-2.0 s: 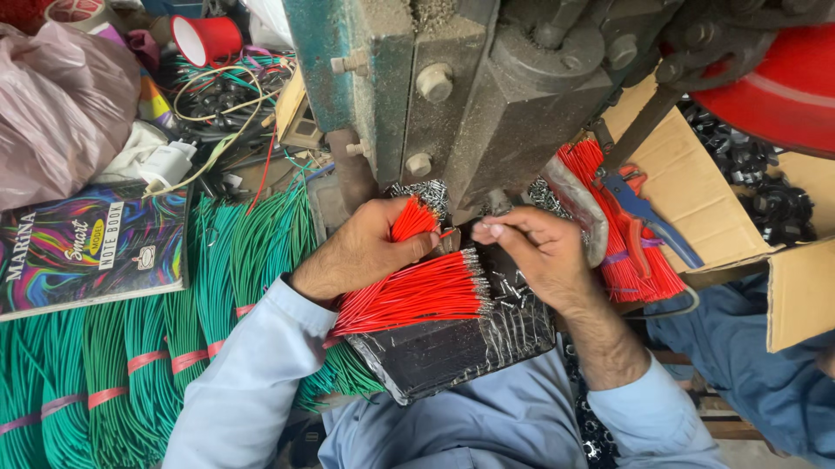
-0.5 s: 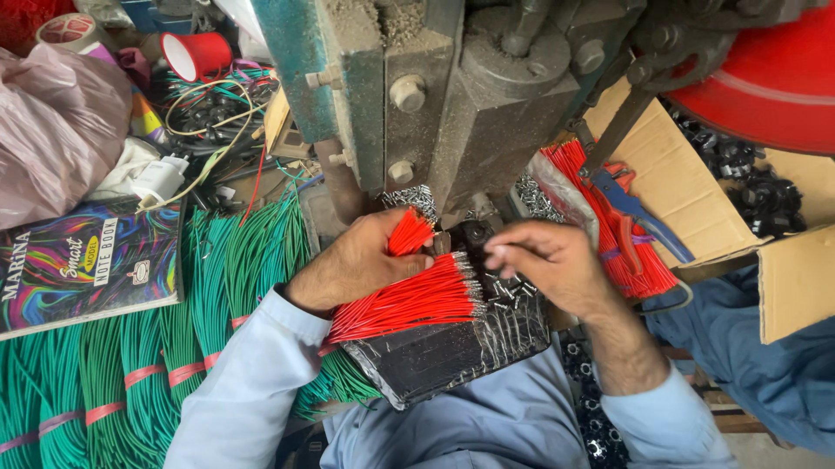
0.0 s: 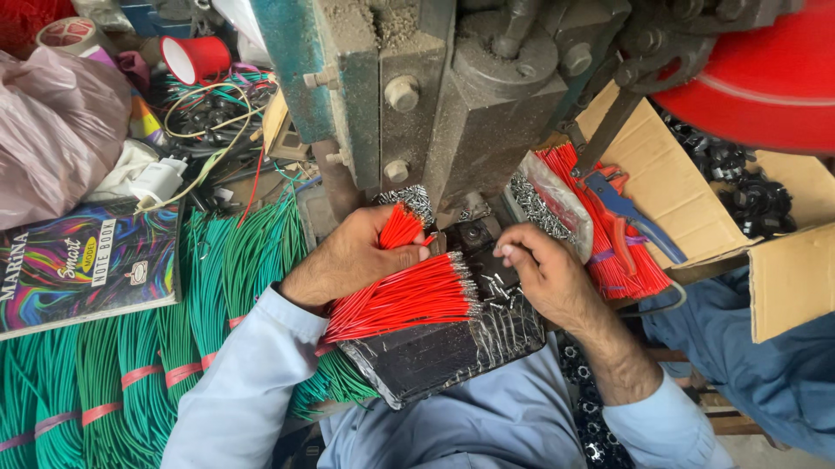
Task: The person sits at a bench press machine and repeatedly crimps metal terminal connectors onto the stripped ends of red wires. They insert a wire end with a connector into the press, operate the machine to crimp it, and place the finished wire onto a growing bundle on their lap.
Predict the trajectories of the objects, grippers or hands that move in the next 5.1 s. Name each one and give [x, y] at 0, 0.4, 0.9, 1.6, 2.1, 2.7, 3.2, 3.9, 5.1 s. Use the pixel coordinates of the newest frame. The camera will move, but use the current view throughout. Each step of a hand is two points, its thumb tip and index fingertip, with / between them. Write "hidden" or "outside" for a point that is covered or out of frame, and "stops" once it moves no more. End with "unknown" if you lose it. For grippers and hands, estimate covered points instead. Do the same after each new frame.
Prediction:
bundle of red wires: [402, 288] [398, 287] [406, 288] [418, 277] [402, 281] [396, 285] [398, 289] [403, 315] [408, 305]
small metal terminal: [500, 251] [447, 230] [450, 236] hidden hidden hidden hidden hidden hidden
small metal terminal: hidden hidden hidden hidden [486, 233] [438, 231] [444, 237] hidden hidden
left hand: [424, 254]/[422, 245] [411, 244]/[414, 239] [424, 241]/[421, 235] [435, 245]/[430, 238] [422, 245]/[415, 241] [413, 240]/[411, 236] [417, 243]/[414, 238] [422, 262]/[415, 261] [428, 258]/[424, 252]
right hand: [507, 252]/[502, 245] [457, 229]/[453, 224] [458, 235]/[458, 236] [504, 268]/[504, 261] [493, 238]/[489, 230] [449, 232]/[445, 229] [454, 235]/[451, 233] [478, 236]/[478, 229] [499, 282]/[496, 275]

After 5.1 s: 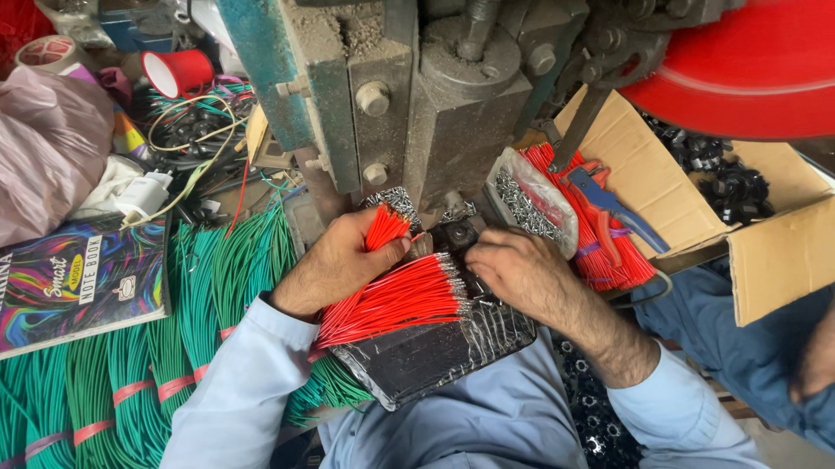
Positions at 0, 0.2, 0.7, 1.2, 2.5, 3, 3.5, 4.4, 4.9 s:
bundle of red wires: [390, 289] [384, 291] [377, 287] [382, 280] [385, 283] [384, 287] [385, 286] [371, 299] [369, 301]
left hand: [406, 245]/[404, 240] [398, 246]/[394, 245] [389, 243]/[393, 235] [396, 236]/[397, 230] [399, 237]/[398, 233] [399, 241]/[398, 236] [398, 244]/[401, 236] [385, 254]/[383, 243] [382, 256]/[382, 245]
right hand: [476, 267]/[473, 260] [474, 256]/[471, 247] [444, 227]/[439, 218] [432, 227]/[431, 226] [435, 229]/[432, 226] [434, 232]/[432, 227] [433, 232]/[430, 229] [424, 240]/[421, 236] [423, 241]/[419, 237]

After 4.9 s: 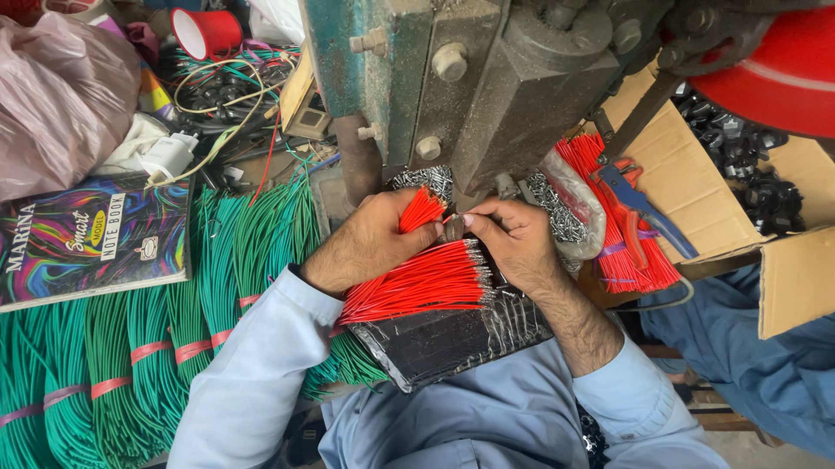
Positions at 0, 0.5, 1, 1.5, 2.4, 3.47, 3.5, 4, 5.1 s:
bundle of red wires: [419, 275] [416, 277] [432, 265] [441, 265] [436, 269] [433, 271] [434, 271] [437, 285] [435, 288]
small metal terminal: [459, 216] [460, 218] [470, 209] [477, 209] hidden hidden hidden hidden hidden
left hand: [436, 230]/[436, 219] [434, 227]/[430, 221] [453, 215]/[445, 211] [460, 216]/[452, 212] [463, 232]/[454, 225] [458, 228]/[452, 223] [458, 228]/[452, 224] [462, 242]/[454, 236] [462, 243]/[454, 237]
right hand: [470, 220]/[466, 216] [472, 220]/[469, 217] [482, 210]/[478, 208] [488, 211]/[486, 206] [524, 231]/[514, 224] [527, 240]/[525, 233] [527, 241]/[525, 234] [522, 266]/[523, 258] [529, 239]/[520, 223]

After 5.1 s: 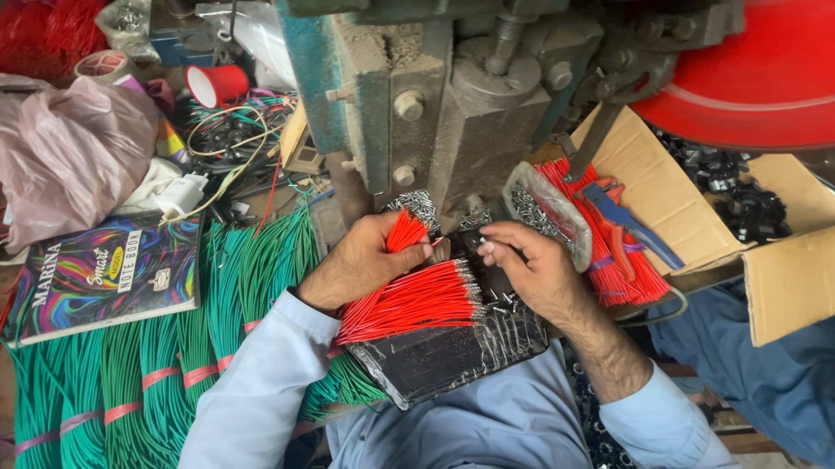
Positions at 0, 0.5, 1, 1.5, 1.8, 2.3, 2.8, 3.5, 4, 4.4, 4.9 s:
bundle of red wires: [407, 293] [403, 280] [412, 278] [408, 277] [415, 281] [408, 273] [411, 268] [408, 268] [409, 273] stops
small metal terminal: [483, 240] [441, 228] [449, 230] hidden hidden hidden hidden hidden hidden hidden hidden
left hand: [428, 251]/[422, 248] [419, 233]/[415, 230] [427, 233]/[423, 230] [428, 241]/[432, 230] [435, 245]/[437, 239] [421, 233]/[425, 227] [426, 230]/[424, 224] [427, 234]/[431, 228] [427, 241]/[429, 233] stops
right hand: [491, 248]/[483, 234] [453, 226]/[451, 225] [458, 227]/[454, 224] [506, 271]/[499, 261] [511, 290]/[516, 281] [465, 227]/[460, 217] [456, 225]/[453, 222] [480, 244]/[473, 236] [491, 274]/[492, 266] [488, 280]/[487, 269] [486, 265]/[481, 240]

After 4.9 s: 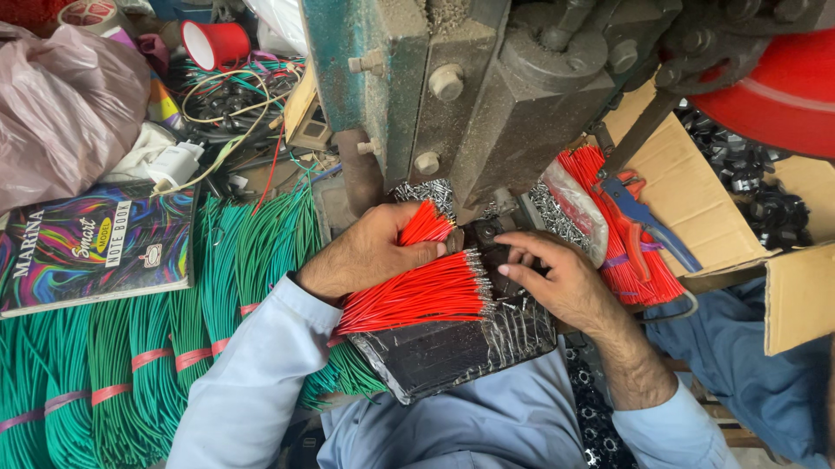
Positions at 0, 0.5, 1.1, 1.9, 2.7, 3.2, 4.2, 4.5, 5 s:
small metal terminal: hidden hidden hidden [538, 258] [459, 222] [466, 228] hidden hidden hidden
small metal terminal: hidden hidden hidden hidden hidden hidden [516, 253] [496, 230] [464, 221]
left hand: [443, 250]/[443, 236] [443, 249]/[443, 234] [439, 249]/[438, 234] [441, 248]/[447, 237] [436, 231]/[436, 226] [439, 230]/[439, 226] [441, 249]/[442, 238] [434, 245]/[437, 236] [439, 234]/[438, 228]
right hand: [505, 273]/[500, 244] [499, 255]/[503, 218] [523, 258]/[520, 247] [545, 264]/[541, 253] [472, 222]/[468, 219] [476, 225]/[471, 220] [521, 262]/[516, 250] [507, 231]/[500, 224] [478, 222]/[474, 218]

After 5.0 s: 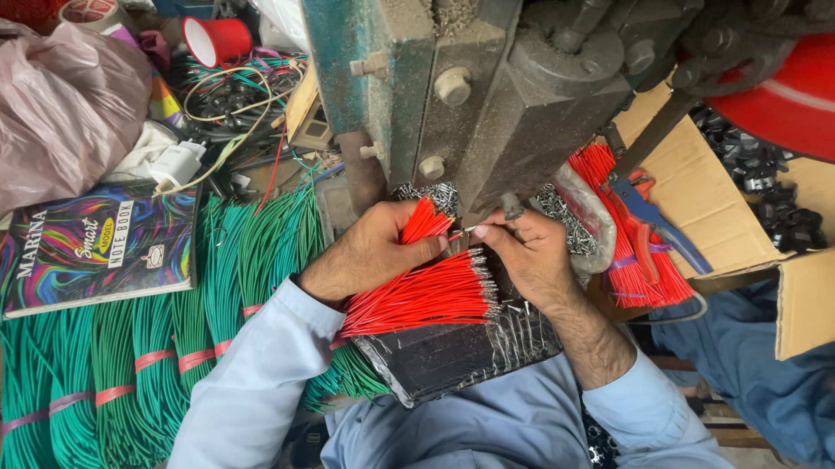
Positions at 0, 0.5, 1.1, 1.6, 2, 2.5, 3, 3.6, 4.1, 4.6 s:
bundle of red wires: [421, 285] [426, 281] [413, 299] [404, 308] [420, 300] [425, 297] [432, 293] [437, 295] [422, 295] [428, 292]
small metal terminal: [470, 229] [470, 228] [463, 238] [458, 243] [468, 238] [473, 240] hidden hidden hidden hidden
left hand: [444, 245]/[443, 238] [450, 241]/[449, 232] [440, 253]/[439, 240] [433, 261]/[433, 247] [444, 250]/[442, 243] [450, 249]/[449, 241] [457, 255]/[453, 250] [461, 257]/[457, 252] [443, 245]/[444, 240] [449, 242]/[449, 237]
right hand: [484, 231]/[480, 226] [484, 230]/[481, 227] [476, 245]/[473, 237] [474, 253]/[469, 244] [481, 241]/[476, 238] [482, 239]/[479, 236] [521, 265]/[513, 259] [541, 287]/[540, 277] [485, 238]/[480, 230] [483, 236]/[482, 233]

